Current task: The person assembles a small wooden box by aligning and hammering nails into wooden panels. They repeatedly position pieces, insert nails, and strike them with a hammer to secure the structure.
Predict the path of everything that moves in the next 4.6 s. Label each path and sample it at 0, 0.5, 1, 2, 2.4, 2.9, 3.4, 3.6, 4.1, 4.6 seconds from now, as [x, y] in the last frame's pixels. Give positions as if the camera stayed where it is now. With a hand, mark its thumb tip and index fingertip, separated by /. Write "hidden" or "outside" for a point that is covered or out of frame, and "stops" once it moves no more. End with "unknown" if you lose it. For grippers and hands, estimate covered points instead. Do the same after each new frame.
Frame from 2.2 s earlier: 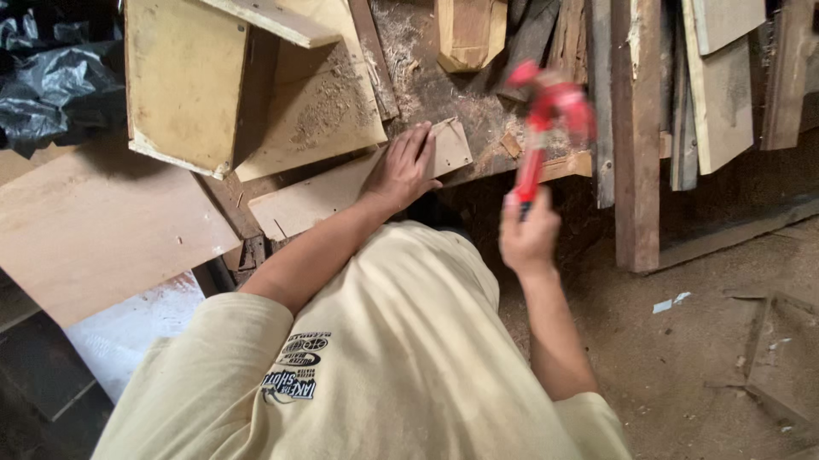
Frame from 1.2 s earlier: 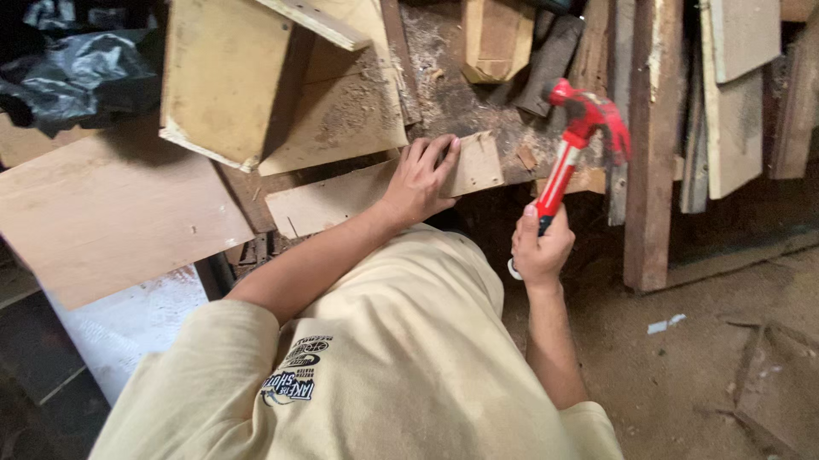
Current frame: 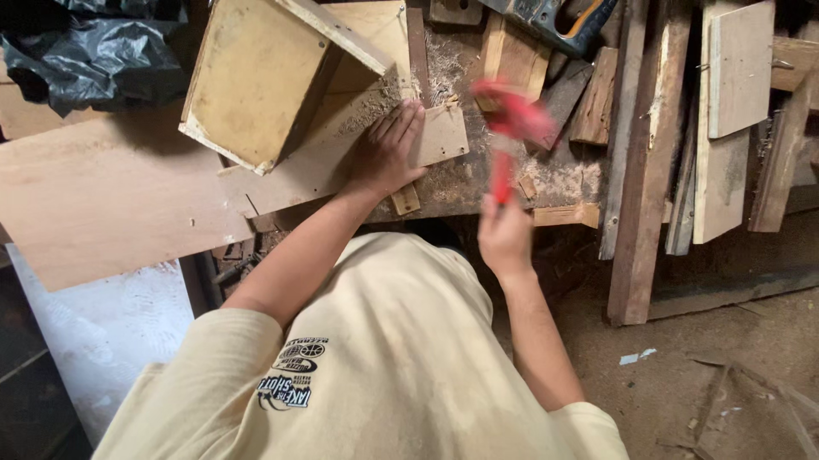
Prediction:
red claw hammer: [504, 156] [483, 144] [499, 125] [481, 111] [481, 111] [481, 111] [484, 120] [492, 124] [488, 99] [488, 99]
narrow plywood strip with pale green back: [346, 162] [341, 163] [342, 165] [308, 211] [295, 219] [297, 217] [338, 210] [395, 200] [468, 164] [487, 147]
left hand: [426, 171]/[419, 105] [429, 167]/[422, 104] [429, 174]/[421, 112] [370, 231]/[370, 161] [366, 236]/[370, 169] [369, 247]/[381, 183] [410, 244]/[429, 184] [459, 233]/[480, 173] [514, 193]/[540, 148] [514, 184]/[553, 139]
right hand: [490, 188]/[488, 191] [474, 185]/[484, 187] [518, 167]/[520, 162] [428, 177]/[422, 165] [416, 183]/[414, 174] [414, 196]/[415, 181] [506, 197]/[509, 193] [526, 172]/[529, 166] [570, 165]/[542, 162] [589, 175]/[589, 160]

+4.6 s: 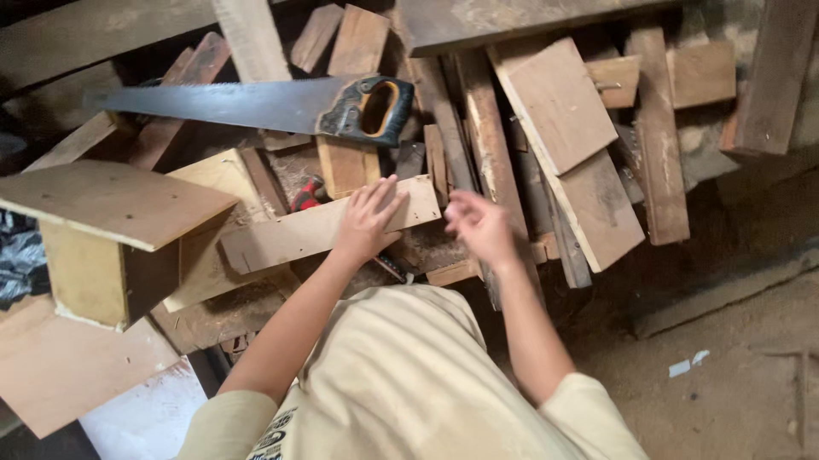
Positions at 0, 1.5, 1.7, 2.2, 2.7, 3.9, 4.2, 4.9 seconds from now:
narrow plywood strip with pale green back: [330, 226] [325, 211] [326, 214] [327, 213] [326, 210] [336, 190] stops
small wooden box with wide base panel: [109, 253] [109, 253] [109, 253] [109, 253] [109, 253] [153, 223] [96, 230] [53, 209]
long thick plywood board: [582, 185] [566, 130] [572, 141] [571, 165] [561, 164] [503, 151] stops
left hand: [396, 238]/[404, 193] [394, 226]/[404, 181] [395, 226]/[406, 181] [395, 223]/[405, 177] [394, 221]/[404, 176] [110, 293]/[135, 267] [118, 248]/[123, 235] [92, 242]/[54, 221]
right hand: [451, 214]/[454, 197] [546, 192]/[618, 139] [549, 193]/[622, 142] [539, 210]/[619, 161] [536, 213]/[597, 169] [247, 203]/[246, 165] [202, 195]/[189, 170] [256, 99]/[251, 82]

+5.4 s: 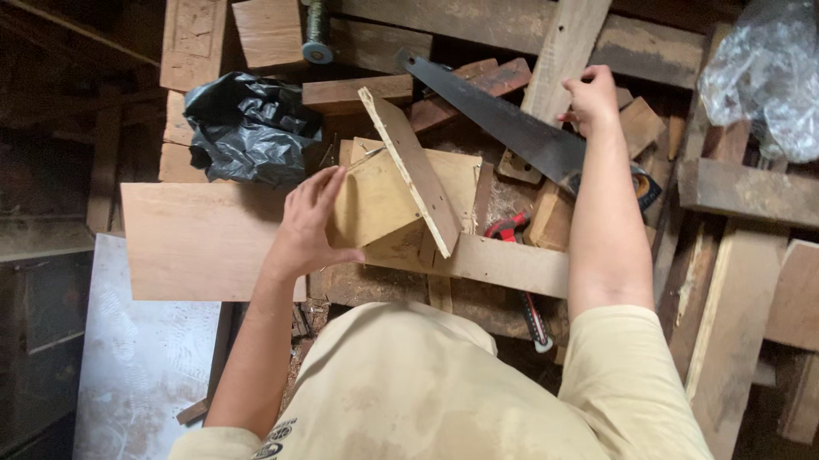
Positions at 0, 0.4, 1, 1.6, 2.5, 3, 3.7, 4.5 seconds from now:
small wooden box with wide base panel: [386, 192] [384, 196] [379, 285] stops
grey-brown plank with holes: [563, 64] [590, 49] [557, 142] [369, 193] [393, 242] [423, 249] [441, 269] [431, 248]
left hand: [366, 267]/[342, 168] [355, 255]/[348, 176] [372, 273]/[344, 210] [322, 250]/[362, 208] [350, 232]/[354, 250] [373, 257]/[390, 256] [393, 253]/[411, 271] [317, 225]/[326, 209]
right hand: [564, 82]/[580, 73] [610, 51]/[626, 31] [617, 74]/[630, 88] [432, 233]/[425, 201] [483, 353]/[539, 310] [501, 362]/[544, 325] [513, 383]/[564, 354] [508, 345]/[564, 311]

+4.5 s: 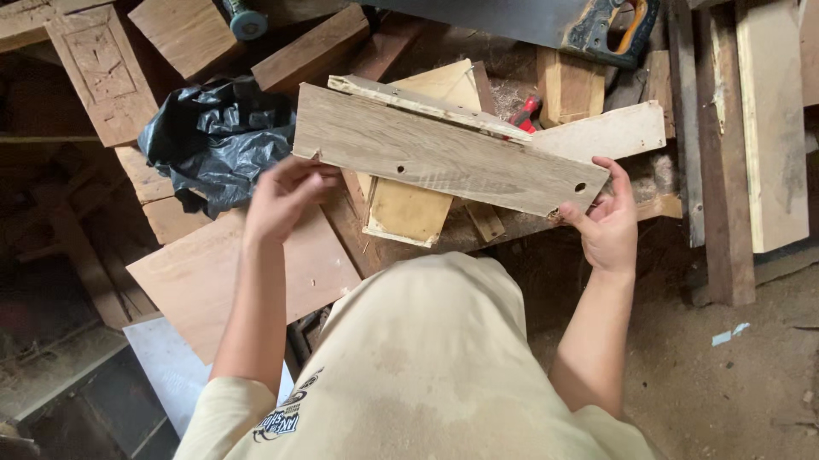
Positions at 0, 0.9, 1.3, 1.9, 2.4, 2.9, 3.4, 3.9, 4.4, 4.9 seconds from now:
narrow plywood strip with pale green back: [582, 138] [582, 138] [582, 138] [582, 138] [582, 138] [582, 138] [514, 196] [513, 144] [600, 155] [487, 173]
small wooden box with wide base panel: [412, 194] [418, 188] [418, 174] [414, 123] [358, 160] [307, 171] [306, 176] [302, 187] [385, 153] [375, 159]
grey-brown plank with holes: [445, 153] [457, 117] [635, 129] [598, 91] [584, 81] [529, 55] [544, 76] stops
left hand: [324, 178]/[326, 162] [430, 243]/[387, 214] [448, 243]/[369, 215] [402, 179]/[315, 149] [332, 237]/[314, 201] [267, 247]/[263, 211] [289, 247]/[198, 217] [317, 244]/[212, 227] [407, 162]/[380, 95] [341, 249]/[350, 236]
right hand: [558, 210]/[599, 156] [541, 221]/[585, 179] [578, 243]/[594, 203] [595, 217]/[598, 169] [604, 193]/[622, 140] [578, 137]/[614, 103] [506, 206]/[510, 138] [510, 194]/[541, 128] [598, 139]/[562, 103] [498, 135]/[470, 142]

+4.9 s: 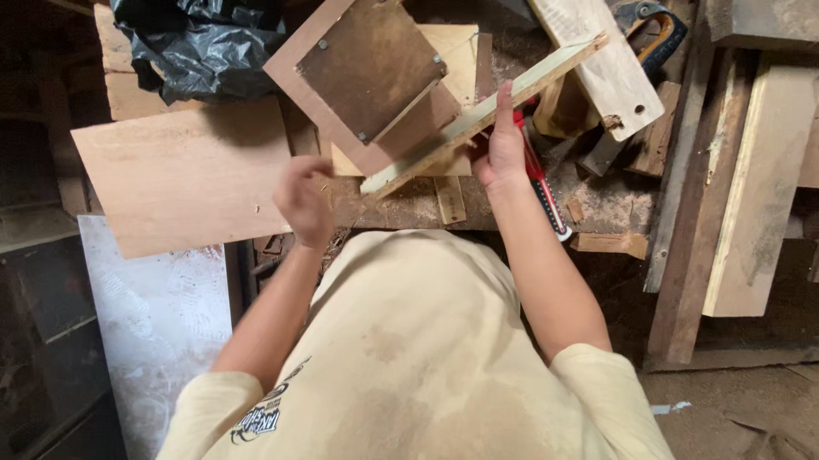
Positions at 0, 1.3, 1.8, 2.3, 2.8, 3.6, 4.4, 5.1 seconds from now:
narrow plywood strip with pale green back: [484, 115] [522, 136] [450, 136] [410, 141] [398, 143] [397, 148] [414, 176] [452, 160]
small wooden box with wide base panel: [369, 74] [363, 96] [330, 103] stops
left hand: [310, 164]/[323, 155] [312, 124]/[297, 121] [369, 233]/[345, 189] [353, 198]/[347, 183] [364, 198]/[345, 168] [363, 213]/[351, 190] [340, 214]/[343, 202] [348, 179]/[345, 170]
right hand: [509, 89]/[479, 97] [537, 145]/[520, 123] [466, 98]/[456, 109] [451, 94]/[441, 112] [452, 138]/[449, 96] [463, 132]/[466, 96] [521, 127]/[491, 124] [537, 132]/[525, 118]

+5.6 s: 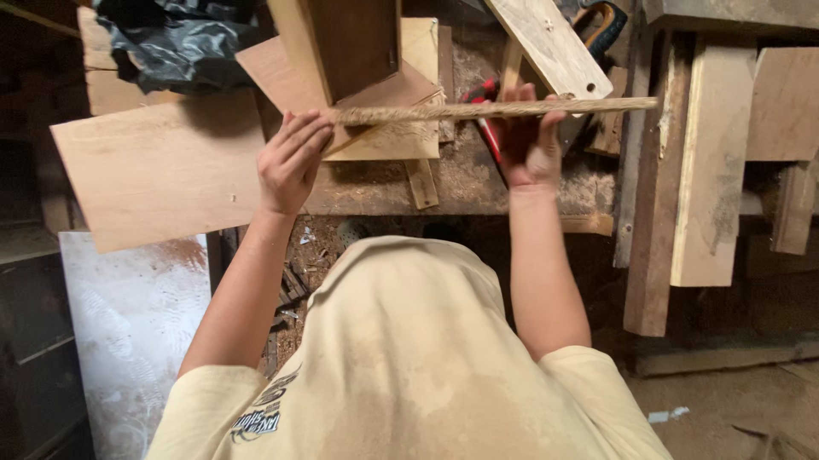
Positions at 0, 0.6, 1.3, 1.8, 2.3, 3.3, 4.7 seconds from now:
narrow plywood strip with pale green back: [486, 110] [525, 34] outside [427, 1] [414, 6] [423, 21] [399, 18]
small wooden box with wide base panel: [339, 57] [372, 98] [381, 93] [380, 96] [372, 92] [381, 86] [366, 94]
left hand: [326, 136]/[331, 127] [307, 107]/[302, 89] [308, 104]/[306, 87] [313, 93]/[308, 83] [310, 84]/[247, 29] [304, 80]/[278, 60] [272, 86]/[299, 94]
right hand: [561, 116]/[536, 94] [619, 67]/[597, 41] outside outside [518, 0]/outside [509, 13]/outside [524, 63]/[535, 9]

